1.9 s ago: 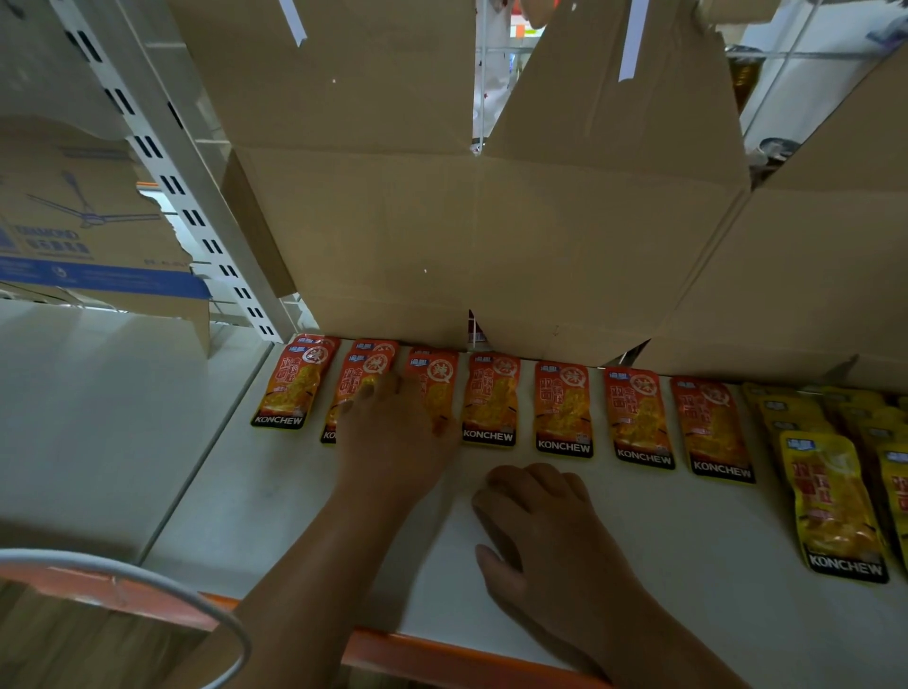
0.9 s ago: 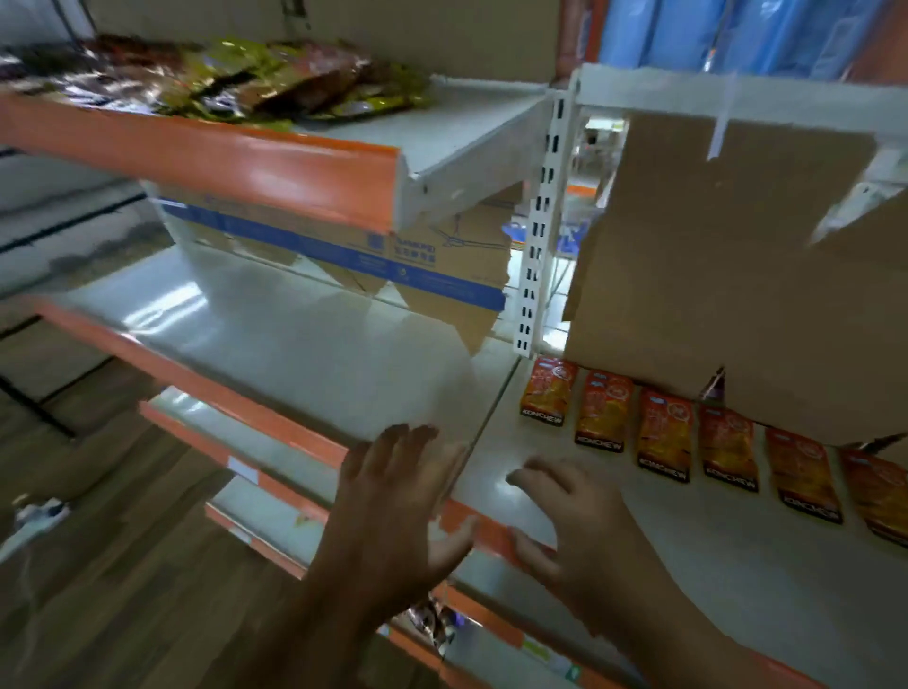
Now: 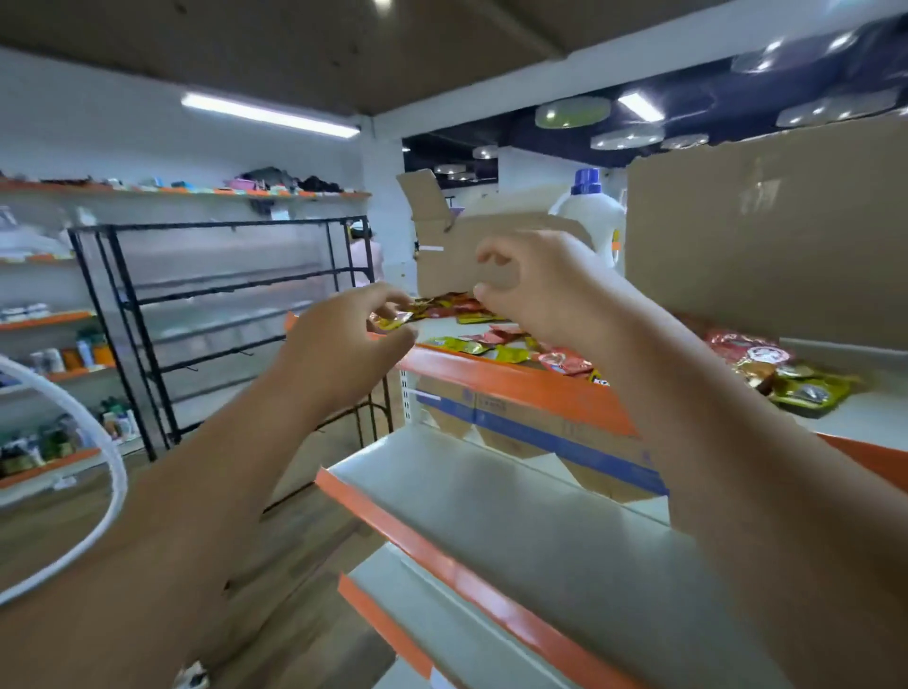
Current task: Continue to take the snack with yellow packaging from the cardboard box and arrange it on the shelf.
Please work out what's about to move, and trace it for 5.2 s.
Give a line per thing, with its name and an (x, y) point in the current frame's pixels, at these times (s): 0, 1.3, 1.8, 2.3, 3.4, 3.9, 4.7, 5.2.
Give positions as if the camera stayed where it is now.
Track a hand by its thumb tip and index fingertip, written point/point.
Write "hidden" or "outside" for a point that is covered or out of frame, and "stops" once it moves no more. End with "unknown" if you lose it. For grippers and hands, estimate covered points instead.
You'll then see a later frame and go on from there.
red snack packet: hidden hidden (379, 312) (390, 292) (384, 301) (383, 301) (451, 261) (790, 418)
red snack packet: hidden (383, 319) (405, 305) (429, 291) (444, 309) (441, 307) (509, 250) outside
right hand: (477, 283)/(475, 254) (386, 311)/(392, 306) unknown

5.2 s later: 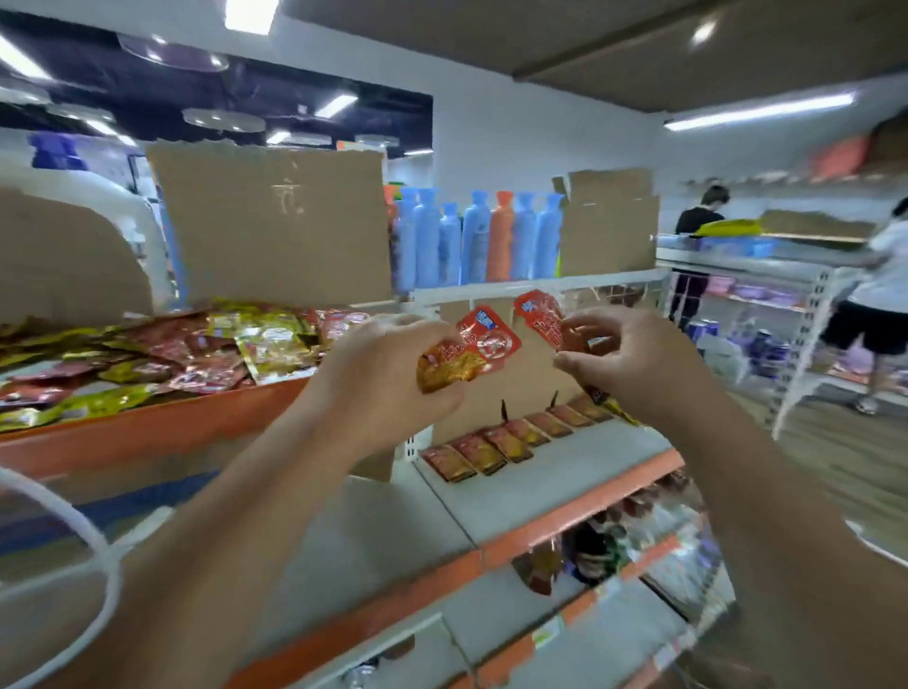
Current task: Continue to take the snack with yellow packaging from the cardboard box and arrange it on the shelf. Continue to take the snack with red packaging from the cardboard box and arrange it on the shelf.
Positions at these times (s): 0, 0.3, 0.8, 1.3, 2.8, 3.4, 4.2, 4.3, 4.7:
red snack packet: (465, 351) (569, 399) (553, 385) (546, 403) (543, 425) stops
red snack packet: (553, 327) (640, 368) (610, 379) (587, 400) (581, 425) (581, 424) (566, 421) (564, 422) (558, 423)
left hand: (461, 388)/(457, 340) (569, 429)/(565, 391) (554, 404)/(550, 385) (554, 416)/(539, 395) (553, 429)/(532, 424) (551, 431)/(533, 427) (556, 438)/(537, 429) stops
right hand: (550, 360)/(555, 328) (636, 389)/(643, 358) (607, 393)/(614, 372) (583, 412)/(590, 398) (581, 436)/(582, 425) (580, 435)/(585, 426) (563, 427)/(565, 415) stops

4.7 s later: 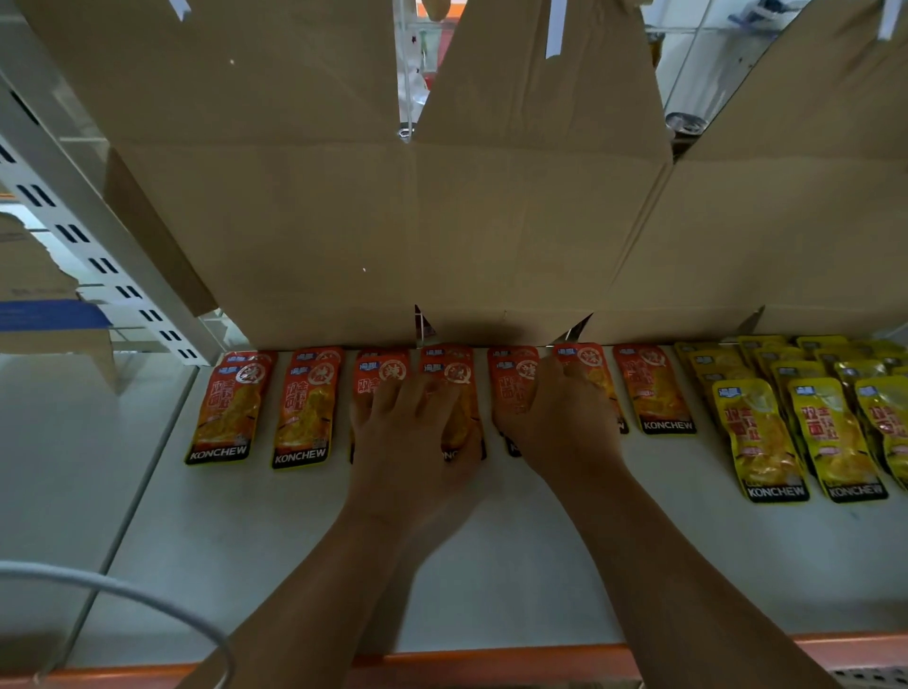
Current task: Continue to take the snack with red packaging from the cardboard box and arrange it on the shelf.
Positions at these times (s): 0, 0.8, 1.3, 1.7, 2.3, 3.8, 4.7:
left hand: (471, 437)/(453, 398) (469, 436)/(450, 403) (468, 435)/(452, 397) (438, 443)/(415, 392) unknown
right hand: (500, 405)/(536, 376) (491, 402)/(538, 375) (512, 396)/(545, 378) (465, 385)/(500, 374) unknown

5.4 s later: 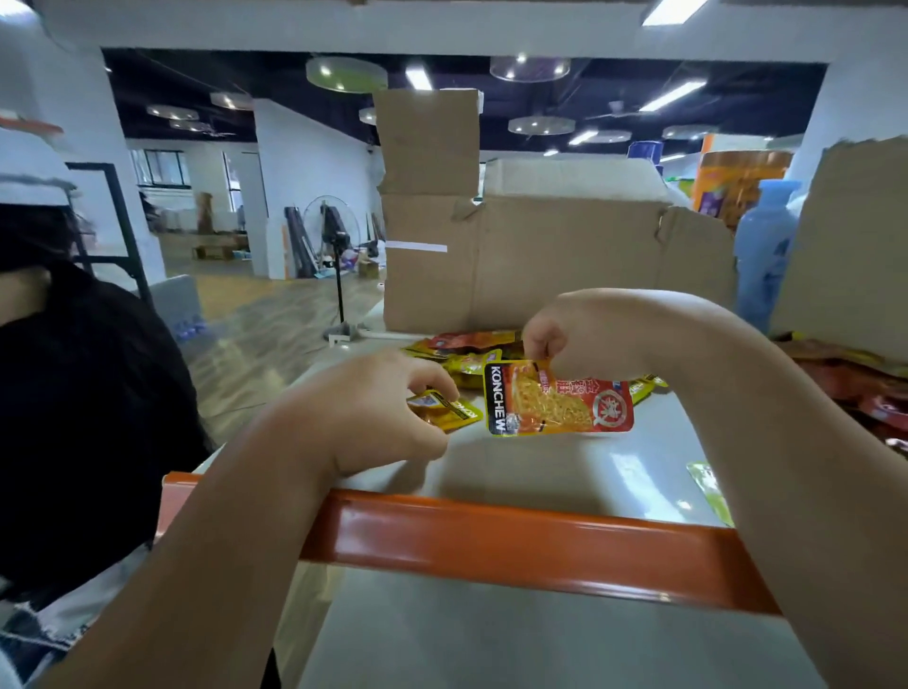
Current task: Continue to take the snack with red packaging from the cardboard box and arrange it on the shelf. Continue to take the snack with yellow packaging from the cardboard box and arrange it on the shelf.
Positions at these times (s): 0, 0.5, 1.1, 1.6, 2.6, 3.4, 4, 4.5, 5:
red snack packet: (440, 412) (441, 421) (460, 434) (461, 399) (443, 410) (729, 337) hidden outside outside
red snack packet: (559, 399) (552, 416) (571, 432) (601, 439) (578, 416) (861, 343) hidden hidden outside
left hand: (434, 445)/(468, 406) (414, 461)/(485, 407) (423, 476)/(508, 399) (398, 368)/(441, 372) (451, 432)/(455, 383) (757, 388)/(740, 323) unknown
right hand: (562, 361)/(544, 374) (559, 406)/(529, 407) (522, 400)/(544, 403) (539, 415)/(538, 404) (545, 409)/(540, 392) (854, 389)/(864, 347) unknown

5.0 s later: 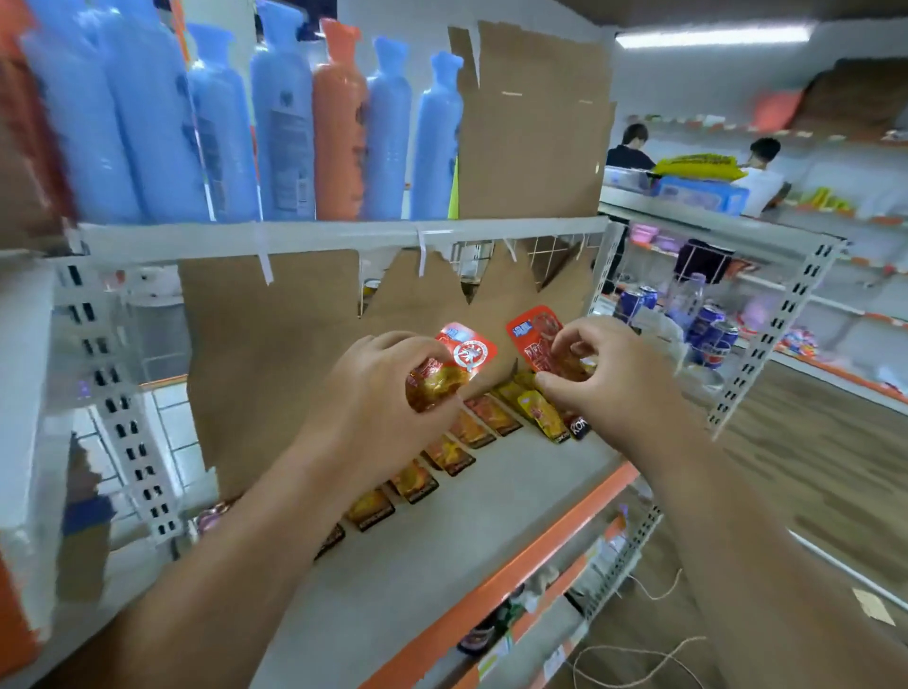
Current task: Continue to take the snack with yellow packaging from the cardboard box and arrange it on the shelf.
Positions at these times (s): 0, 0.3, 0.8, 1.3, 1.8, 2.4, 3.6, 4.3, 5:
red snack packet: (448, 367) (441, 360) (479, 406) (476, 423) (464, 423) (465, 421) (472, 430) stops
red snack packet: (548, 358) (525, 357) (525, 394) (526, 427) (519, 426) (516, 423) (485, 416) stops
left hand: (458, 393)/(452, 354) (456, 381)/(444, 350) (506, 408)/(483, 389) (499, 434)/(484, 421) (485, 421)/(469, 421) (494, 413)/(465, 416) (479, 451)/(464, 447) stops
right hand: (535, 378)/(550, 357) (514, 372)/(525, 353) (521, 392)/(526, 385) (534, 429)/(534, 416) (525, 426)/(524, 409) (521, 423)/(522, 407) (479, 414)/(490, 413) (489, 414)/(494, 413) (487, 409)/(494, 410)

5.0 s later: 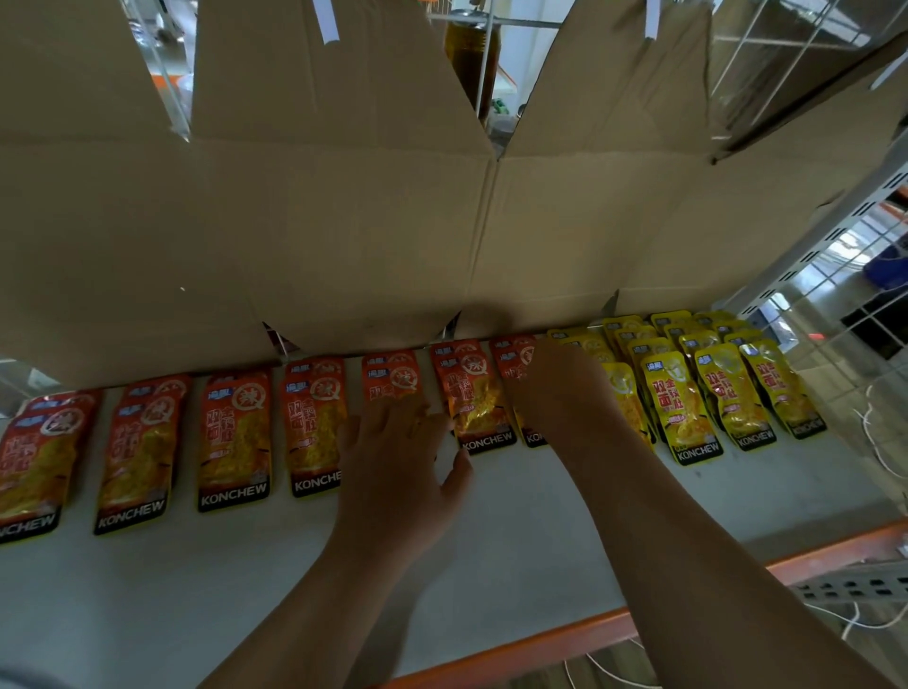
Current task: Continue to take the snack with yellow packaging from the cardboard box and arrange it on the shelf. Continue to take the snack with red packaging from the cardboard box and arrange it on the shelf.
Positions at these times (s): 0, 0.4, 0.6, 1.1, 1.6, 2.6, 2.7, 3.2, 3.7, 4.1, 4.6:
red snack packet: (518, 374) (538, 392) (538, 392) (538, 392) (538, 392) (538, 392) (538, 392) (538, 392) (538, 392) (538, 392) hidden
yellow snack packet: (629, 402) (629, 402) (621, 411) (624, 407) (609, 399) (608, 398) (607, 399) (606, 398) (614, 374) (614, 374) hidden
left hand: (454, 450)/(442, 434) (455, 452)/(438, 433) (459, 451)/(440, 429) (457, 450)/(444, 434) (453, 451)/(439, 441) (452, 450)/(440, 439) (452, 450)/(440, 440) (453, 449)/(440, 439) (457, 467)/(432, 421) (333, 559)/(277, 471) unknown
right hand: (516, 372)/(528, 377) (606, 410)/(624, 399) (600, 455)/(622, 419) (610, 464)/(620, 421) (603, 427)/(621, 398) (593, 427)/(617, 400) (593, 425)/(618, 401) (597, 431)/(618, 402) (560, 427)/(574, 392) (372, 470)/(376, 398) unknown

